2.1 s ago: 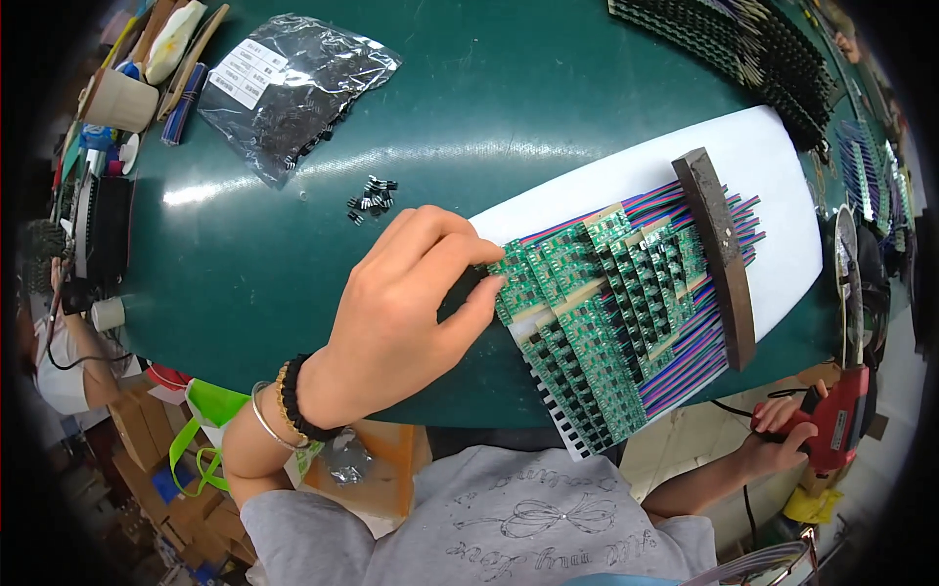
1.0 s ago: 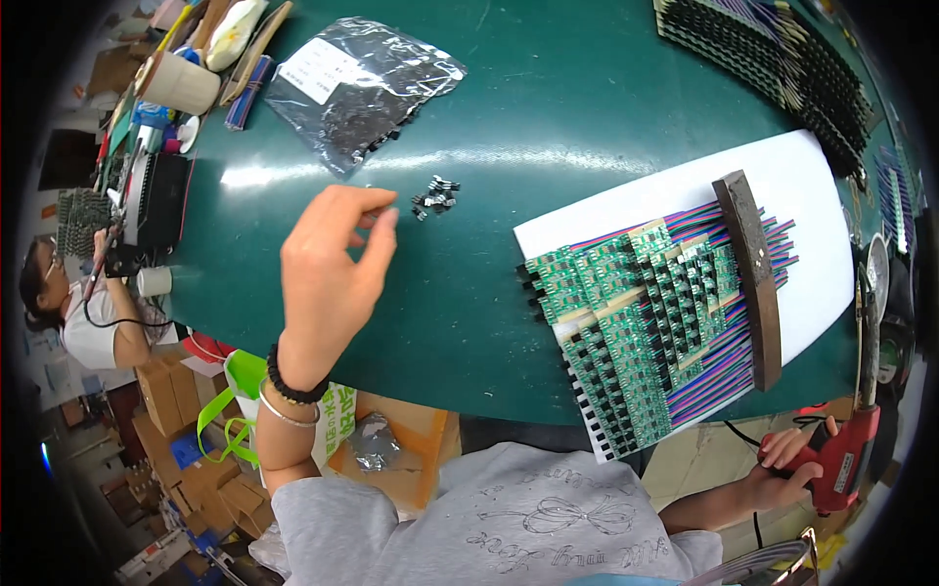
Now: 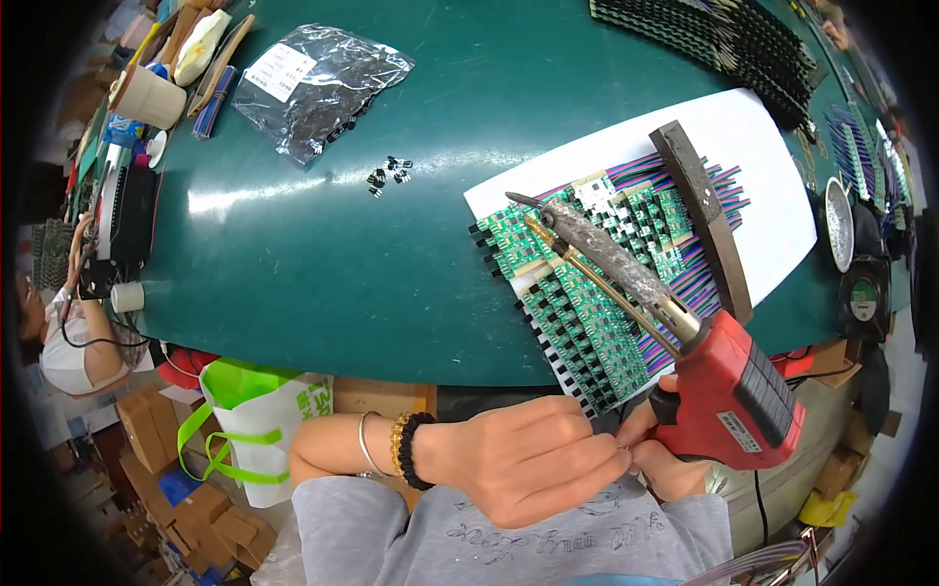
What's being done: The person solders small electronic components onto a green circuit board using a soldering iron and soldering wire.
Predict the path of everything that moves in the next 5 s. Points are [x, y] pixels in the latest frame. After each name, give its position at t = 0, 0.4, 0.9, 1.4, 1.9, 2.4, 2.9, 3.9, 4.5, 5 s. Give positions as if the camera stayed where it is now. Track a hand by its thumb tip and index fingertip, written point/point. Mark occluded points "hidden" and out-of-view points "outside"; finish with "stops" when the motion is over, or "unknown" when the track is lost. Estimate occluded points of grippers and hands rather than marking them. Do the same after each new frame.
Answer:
red soldering gun: [714, 356] [732, 339] [736, 385] [705, 431] [684, 417] [686, 416] [701, 429] [717, 385] [730, 381] [710, 351]
small black three-pin component: hidden [609, 421] [503, 277] [503, 268] [510, 265] [504, 267] [508, 268] [498, 275] stops
left hand: [584, 466]/[616, 447] [580, 466]/[607, 441] [488, 289]/[491, 279] [481, 278]/[488, 268] [485, 276]/[491, 268] [486, 275]/[489, 268] [488, 273]/[491, 266] [369, 207]/[373, 189] [430, 318]/[447, 302] [610, 464]/[636, 436]
right hand: [623, 460]/[643, 403] [623, 456]/[653, 375] [654, 488]/[670, 385] [703, 509]/[674, 427] [649, 487]/[652, 471] [633, 498]/[646, 464] [665, 497]/[655, 477] [707, 463]/[683, 378] [662, 456]/[681, 374] [629, 437]/[645, 369]

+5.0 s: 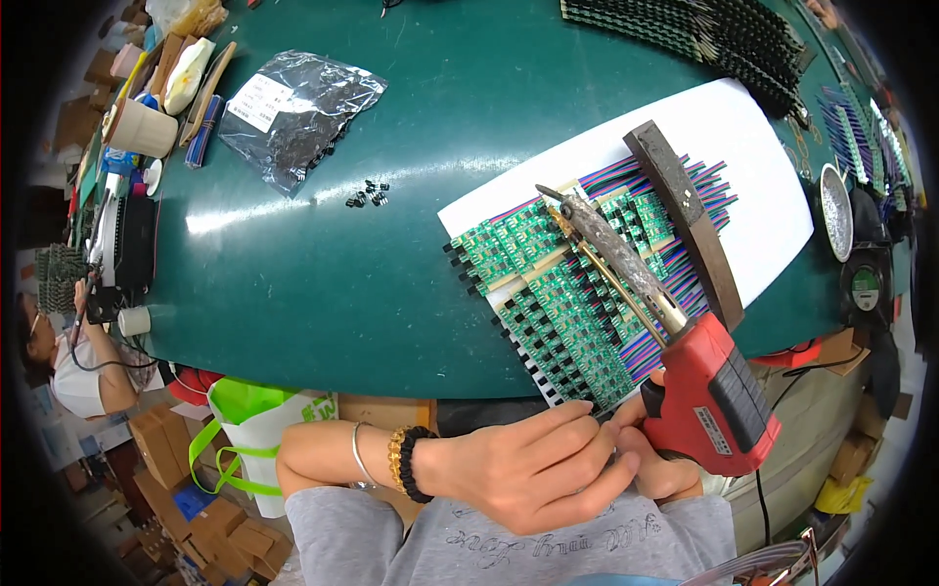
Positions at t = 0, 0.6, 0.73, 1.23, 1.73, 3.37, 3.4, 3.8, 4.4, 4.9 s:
red soldering gun: [695, 355] [708, 361] [725, 370] [725, 381] [716, 385] [681, 392] [683, 394] [685, 391] [696, 400] [716, 382]
left hand: [593, 471]/[616, 444] [508, 341]/[519, 320] [474, 275]/[475, 254] [478, 260]/[479, 245] stops
right hand: [618, 442]/[627, 376] [644, 428]/[658, 366] [663, 432]/[683, 363] [669, 477]/[675, 376] [681, 499]/[667, 370] [659, 451]/[654, 448] [663, 451]/[658, 449] [655, 453]/[651, 449] [656, 459]/[649, 449] [677, 480]/[654, 396]

